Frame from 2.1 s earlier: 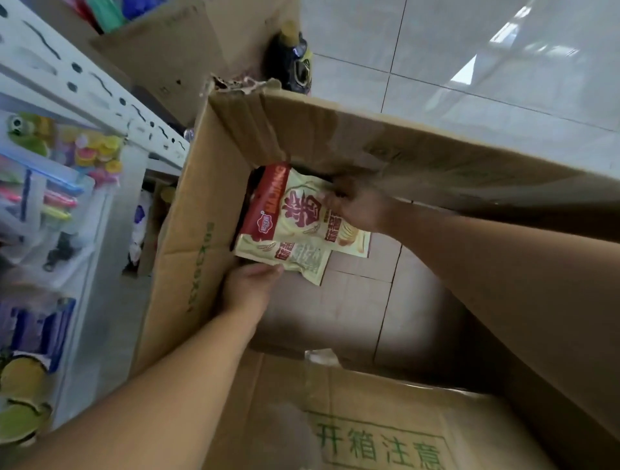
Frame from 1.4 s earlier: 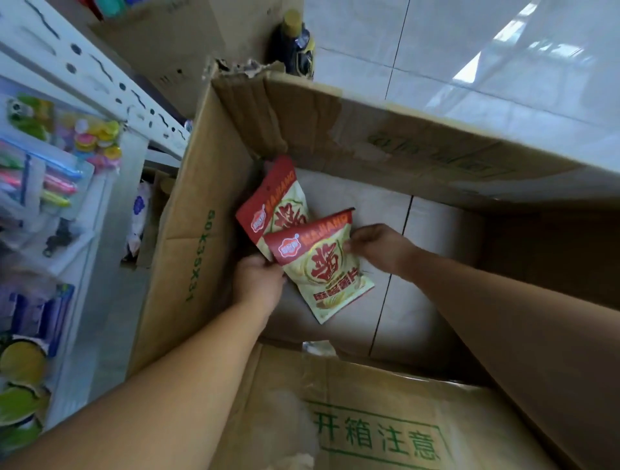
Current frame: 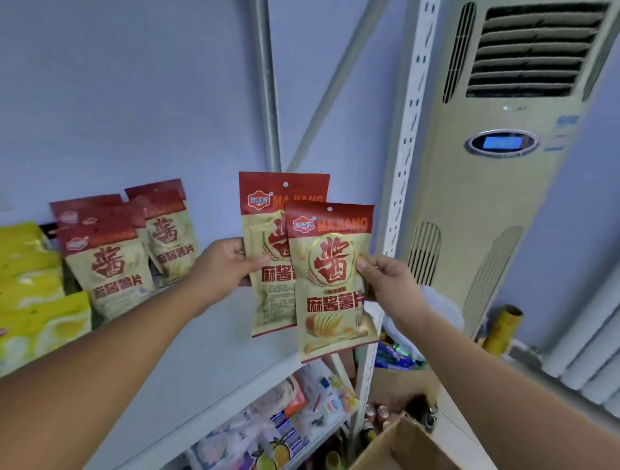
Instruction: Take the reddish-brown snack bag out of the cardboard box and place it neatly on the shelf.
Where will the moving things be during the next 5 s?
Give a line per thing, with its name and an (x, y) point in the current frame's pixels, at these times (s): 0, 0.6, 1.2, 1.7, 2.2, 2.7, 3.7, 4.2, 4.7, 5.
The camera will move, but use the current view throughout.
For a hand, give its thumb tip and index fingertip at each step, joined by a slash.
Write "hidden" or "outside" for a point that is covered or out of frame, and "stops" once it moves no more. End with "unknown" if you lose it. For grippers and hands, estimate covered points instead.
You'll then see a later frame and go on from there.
red and cream snack bag: (331, 278) (158, 298) (162, 312) (160, 314) (155, 325) (142, 327) (151, 316) stops
red and cream snack bag: (274, 252) (48, 293) (80, 299) (100, 304) (109, 260) stops
yellow snack bag: hidden (33, 383) (33, 383) (33, 383) (33, 383) (33, 383) (31, 333) (43, 341) stops
left hand: (269, 260)/(269, 255) (27, 301)/(35, 295) (81, 302)/(84, 298) (99, 300)/(92, 307) (45, 308)/(46, 310) outside outside outside outside outside
right hand: (360, 263)/(354, 276) (165, 278)/(162, 296) (163, 286)/(161, 299) (164, 284)/(163, 295) (148, 293)/(145, 305) (89, 291)/(99, 282) (6, 398)/(11, 351) outside outside outside

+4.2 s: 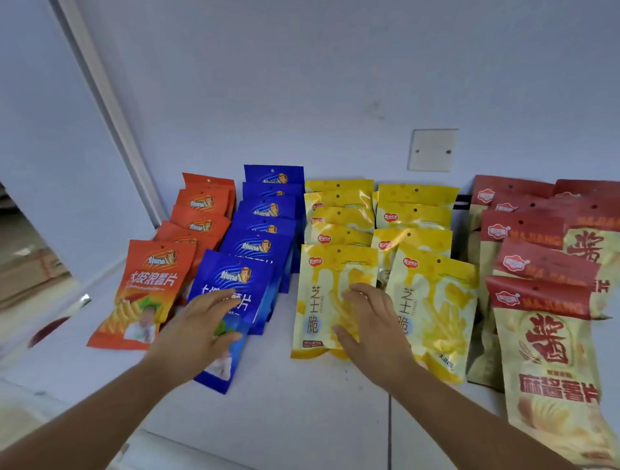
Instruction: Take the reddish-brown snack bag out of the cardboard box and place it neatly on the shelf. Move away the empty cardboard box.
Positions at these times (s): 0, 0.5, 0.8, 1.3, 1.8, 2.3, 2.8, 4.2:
blue chip bag: (225, 315) (231, 310) (241, 298) (230, 298) (231, 303) (231, 303) (228, 297) hidden
orange chip bag: (145, 294) (145, 294) (145, 294) (151, 295) (164, 289) (178, 268) (154, 264) hidden
left hand: (241, 331)/(239, 293) (191, 376)/(208, 320) (208, 353)/(222, 304) (109, 339)/(124, 290) (116, 338)/(127, 297) (138, 316)/(143, 282) (152, 311)/(166, 291) unknown
right hand: (337, 326)/(346, 296) (202, 369)/(229, 318) (214, 357)/(234, 312) (175, 337)/(203, 298) (128, 342)/(141, 306) (149, 305)/(161, 280) (159, 321)/(184, 298) unknown

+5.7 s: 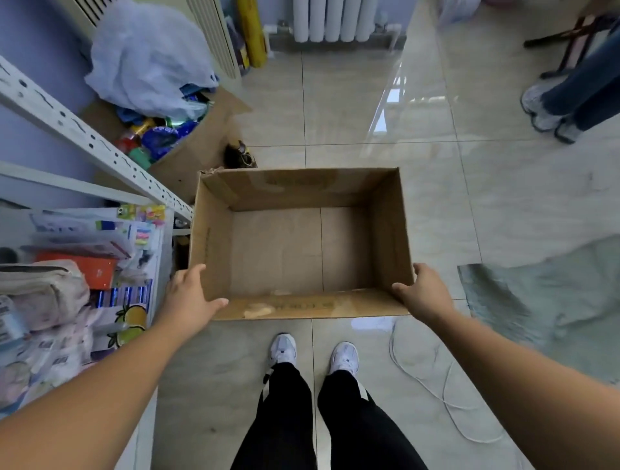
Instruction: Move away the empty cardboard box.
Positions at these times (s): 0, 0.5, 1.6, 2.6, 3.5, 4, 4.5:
open cardboard box: (302, 244) (299, 244) (305, 231) (531, 67) outside outside outside
left hand: (227, 299)/(201, 265) (213, 308)/(187, 290) (191, 293)/(180, 296) (291, 151)/(286, 142) (337, 46)/(332, 50) (352, 4)/(346, 8) outside
right hand: (398, 285)/(411, 274) (404, 300)/(407, 284) (420, 302)/(417, 295) outside outside/(602, 56) (601, 3)/(582, 6) outside

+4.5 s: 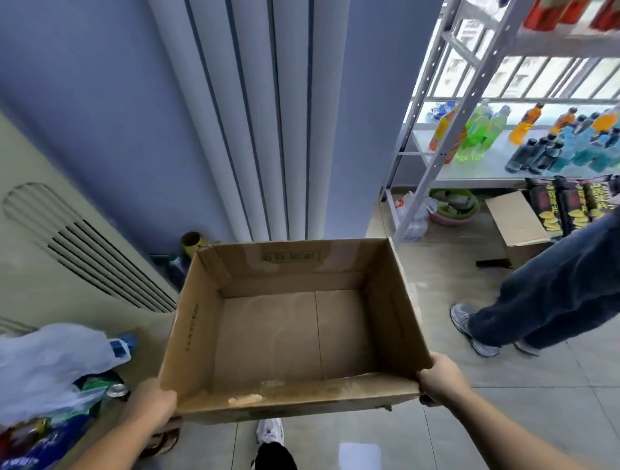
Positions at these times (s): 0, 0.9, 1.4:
open cardboard box: (294, 329) (283, 302) (284, 299)
left hand: (171, 394)/(169, 396) (201, 343)/(197, 345) (217, 329)/(213, 335)
right hand: (432, 380)/(419, 373) (358, 332)/(353, 330) (342, 331)/(341, 328)

